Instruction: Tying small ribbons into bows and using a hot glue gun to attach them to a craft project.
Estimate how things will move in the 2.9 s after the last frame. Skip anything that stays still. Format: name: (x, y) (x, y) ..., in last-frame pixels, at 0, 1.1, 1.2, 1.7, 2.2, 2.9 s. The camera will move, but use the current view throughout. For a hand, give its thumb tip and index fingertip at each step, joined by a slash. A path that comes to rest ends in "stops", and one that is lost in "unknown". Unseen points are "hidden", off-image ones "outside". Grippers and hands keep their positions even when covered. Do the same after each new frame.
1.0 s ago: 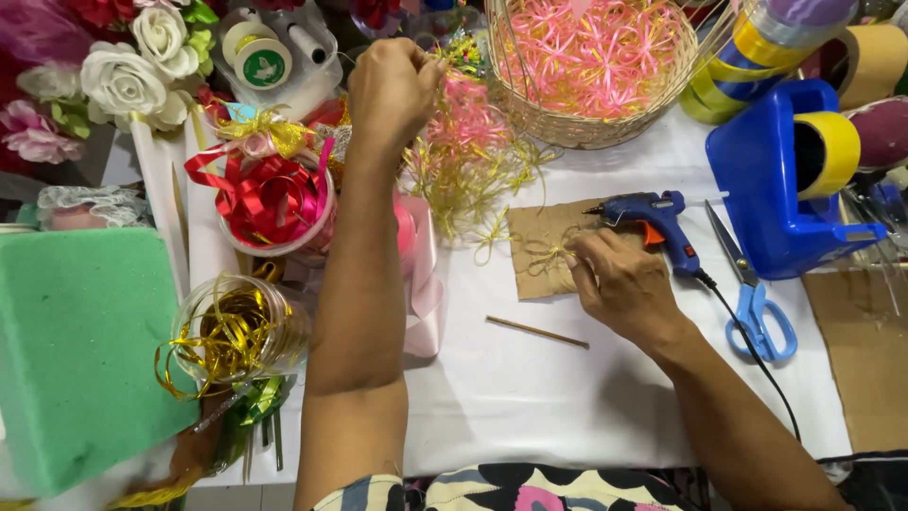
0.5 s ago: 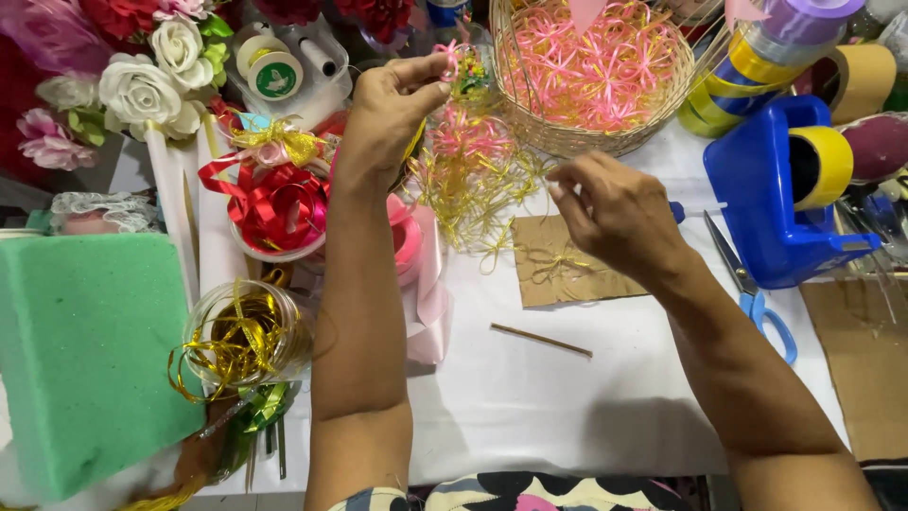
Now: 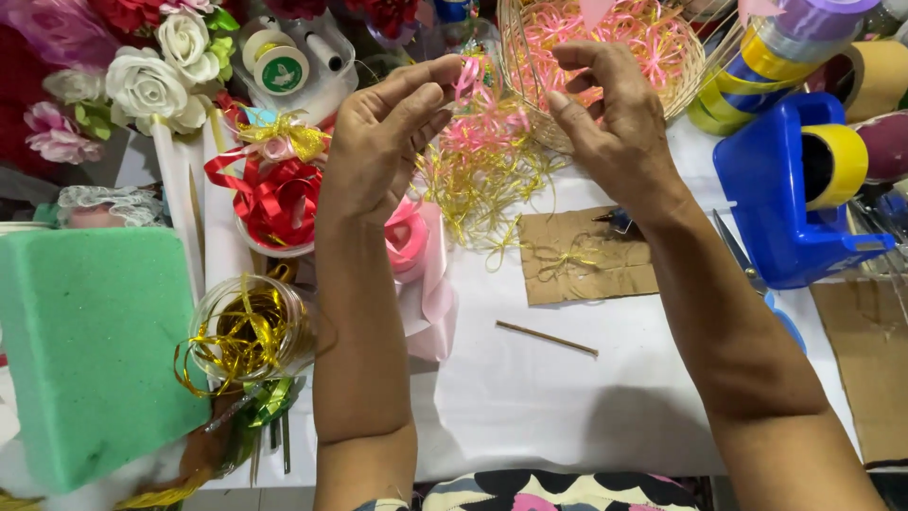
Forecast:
thin pink ribbon bow: (470, 77) (580, 140) (600, 158) (602, 224) (596, 215) (593, 215)
left hand: (438, 93)/(452, 64) (514, 175)/(542, 152) (538, 196)/(562, 174) (597, 271)/(595, 168) (603, 215)/(607, 218) (600, 223)/(598, 219)
right hand: (554, 95)/(557, 57) (608, 163)/(589, 135) (639, 161)/(612, 153) (625, 198)/(628, 227) (637, 189)/(631, 194) (642, 188)/(630, 181)

